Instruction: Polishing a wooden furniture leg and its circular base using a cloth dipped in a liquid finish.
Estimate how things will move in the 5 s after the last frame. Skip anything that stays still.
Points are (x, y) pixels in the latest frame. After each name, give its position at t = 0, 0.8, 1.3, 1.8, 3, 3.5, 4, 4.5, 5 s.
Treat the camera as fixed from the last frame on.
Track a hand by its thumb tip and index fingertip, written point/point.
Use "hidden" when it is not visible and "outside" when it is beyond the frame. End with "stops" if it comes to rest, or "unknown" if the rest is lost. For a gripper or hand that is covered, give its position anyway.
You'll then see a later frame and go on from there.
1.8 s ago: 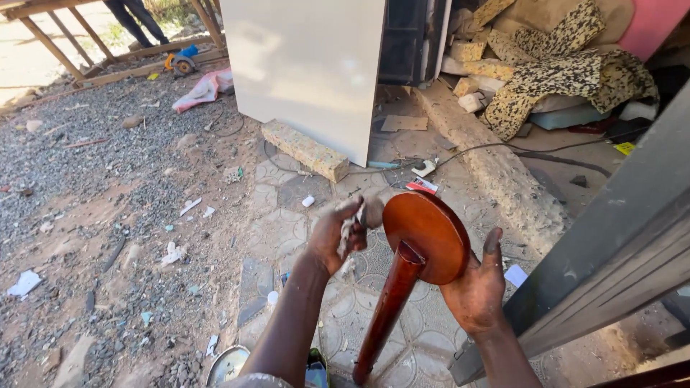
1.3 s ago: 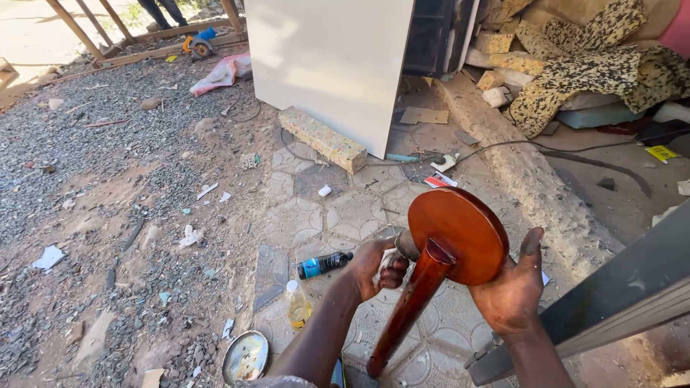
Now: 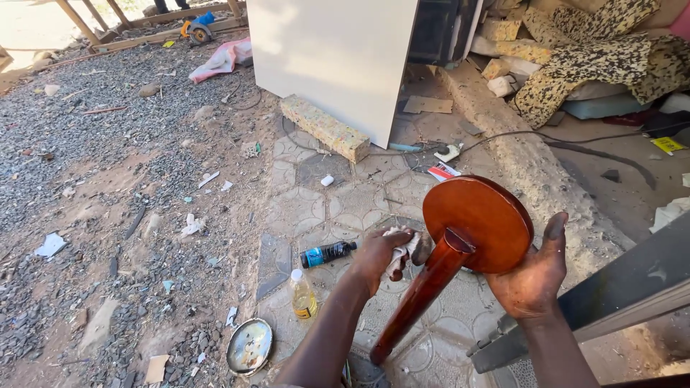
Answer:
stained white polishing cloth: (404, 250) (397, 216) (400, 177) (396, 225) (463, 346) (480, 346) (523, 297) (370, 268) (533, 250)
red-brown wooden leg with round base: (451, 252) (450, 252) (444, 252) (449, 255) (471, 280) (480, 266) (498, 246) (462, 259) (460, 209)
left hand: (411, 229)/(411, 233) (404, 206)/(409, 207) (410, 168)/(412, 174) (409, 230)/(409, 223) (459, 320)/(464, 321) (502, 347)/(499, 327) (529, 311)/(547, 277) (393, 272)/(374, 229) (532, 271)/(548, 239)
right hand: (563, 215)/(494, 196) (561, 217)/(488, 199) (554, 217)/(476, 199) (554, 214)/(486, 196) (566, 230)/(494, 213) (564, 227)/(501, 207) (547, 221)/(491, 211) (526, 208)/(477, 208) (508, 203)/(458, 206)

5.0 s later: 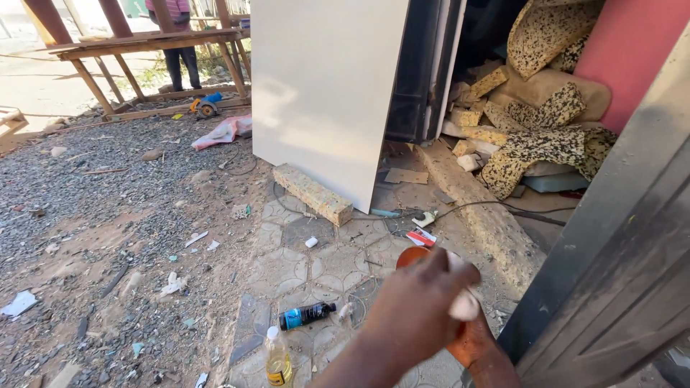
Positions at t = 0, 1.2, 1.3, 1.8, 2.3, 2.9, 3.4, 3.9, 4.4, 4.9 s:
stained white polishing cloth: (461, 291) outside outside (430, 385) (420, 376) (412, 361) (427, 346) (437, 366) (347, 277) (334, 273)
red-brown wooden leg with round base: (414, 261) (414, 315) (418, 315) (426, 317) (433, 315) (431, 309) (425, 298) (417, 309) (422, 311) (405, 300)
left hand: (462, 309)/(472, 281) outside/(414, 384) (396, 386)/(397, 383) (414, 366)/outside (401, 357)/(429, 367) (401, 335)/(402, 352) (441, 345)/(437, 336) (471, 384)/(456, 356) (366, 268)/(370, 265) (348, 275)/(344, 265)
right hand: (449, 255)/(414, 259) (457, 269)/(417, 264) (460, 270)/(421, 261) (478, 269)/(434, 262) (491, 269)/(440, 263) (485, 267)/(438, 259) (473, 266)/(426, 266) (463, 265)/(426, 275) (465, 261)/(429, 258) (442, 246)/(425, 243)

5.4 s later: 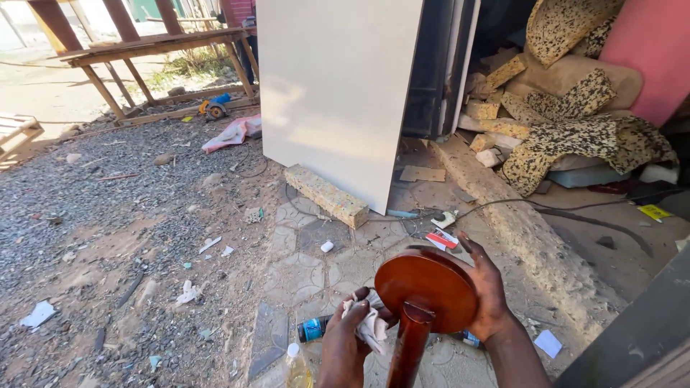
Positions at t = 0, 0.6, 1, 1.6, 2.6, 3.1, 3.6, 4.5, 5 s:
stained white polishing cloth: (369, 320) (350, 307) (350, 312) (352, 324) (338, 155) hidden hidden hidden hidden
red-brown wooden leg with round base: (418, 313) (387, 292) (395, 297) (392, 307) (395, 122) (484, 75) hidden hidden hidden
left hand: (365, 306)/(365, 291) (335, 293)/(337, 280) (344, 300)/(345, 286) (345, 305)/(348, 293) (335, 134)/(350, 140) unknown
right hand: (467, 237)/(433, 245) (452, 242)/(400, 266) (459, 252)/(404, 288) (459, 263)/(406, 292) (532, 64)/(441, 110) (635, 29)/(493, 78) unknown

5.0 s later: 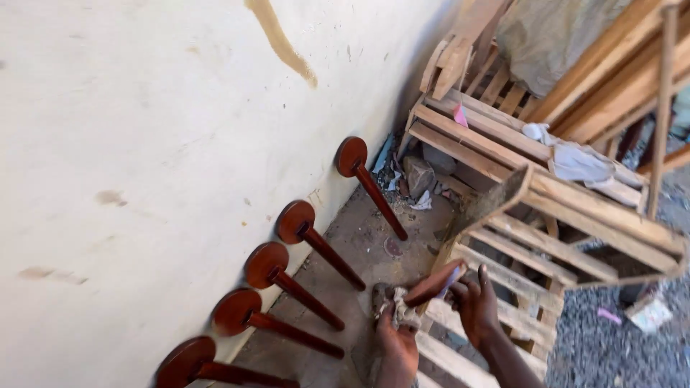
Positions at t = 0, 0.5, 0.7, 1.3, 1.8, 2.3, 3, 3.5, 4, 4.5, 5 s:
stained white polishing cloth: (401, 309) (394, 301) (392, 298) (388, 285) (351, 243) (338, 235) hidden hidden (388, 260) (371, 192) (367, 222)
red-brown wooden leg with round base: (433, 287) (409, 264) (410, 257) (396, 246) (349, 204) (337, 197) stops
right hand: (484, 269)/(451, 280) (446, 256)/(444, 249) (444, 231)/(421, 245) (429, 223)/(411, 236) (373, 184)/(361, 200) (359, 177)/(353, 190) (360, 190)/(353, 200) (366, 196)/(360, 204) (367, 189)/(367, 193) (379, 202)/(382, 191) (363, 193)/(363, 183)

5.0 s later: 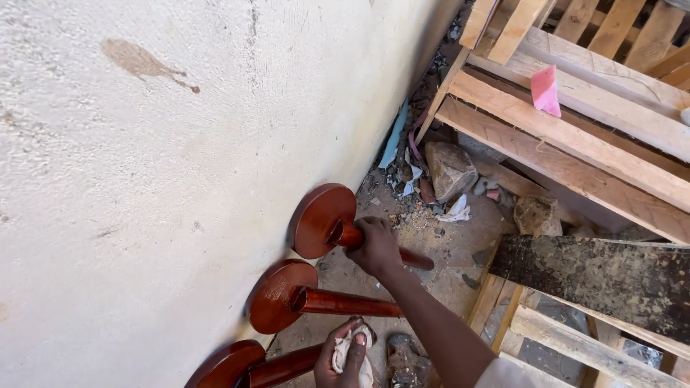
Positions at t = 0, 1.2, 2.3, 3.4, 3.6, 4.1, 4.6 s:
stained white polishing cloth: (354, 349) outside outside outside outside outside outside
red-brown wooden leg with round base: (345, 233) hidden hidden outside outside outside outside
left hand: (362, 331)/(358, 322) outside outside outside outside outside outside

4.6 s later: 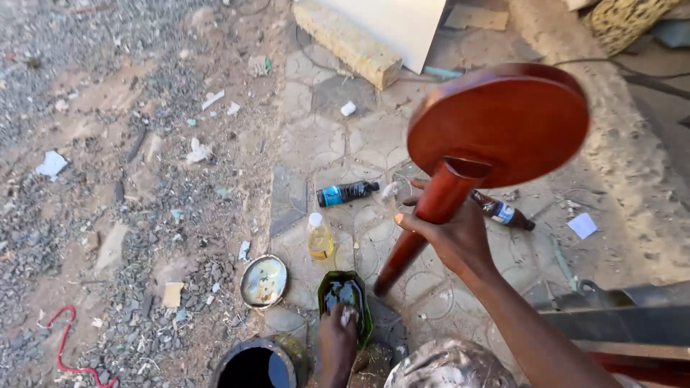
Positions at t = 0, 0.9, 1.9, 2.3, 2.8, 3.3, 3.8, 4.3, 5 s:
stained white polishing cloth: (347, 316) (362, 310) (269, 309) (368, 267) (379, 258) (415, 236) (455, 220) (476, 211) (489, 210)
red-brown wooden leg with round base: (461, 172) (524, 161) (494, 182) (501, 150) (537, 136) (543, 145) (551, 145) (570, 149) (566, 151)
left hand: (353, 314)/(349, 301) (357, 288)/(362, 302) (254, 275)/(278, 283) (370, 247)/(365, 242) (383, 248)/(386, 251) (424, 224)/(428, 226) (458, 213)/(456, 208) (476, 204)/(473, 201) (490, 210)/(488, 196)
right hand: (398, 217)/(409, 196) (453, 200)/(461, 197) (442, 215)/(453, 227) (455, 162)/(459, 153) (479, 154)/(483, 144) (486, 153)/(496, 144) (507, 150)/(515, 150) (517, 147)/(532, 155) (519, 141)/(540, 150)

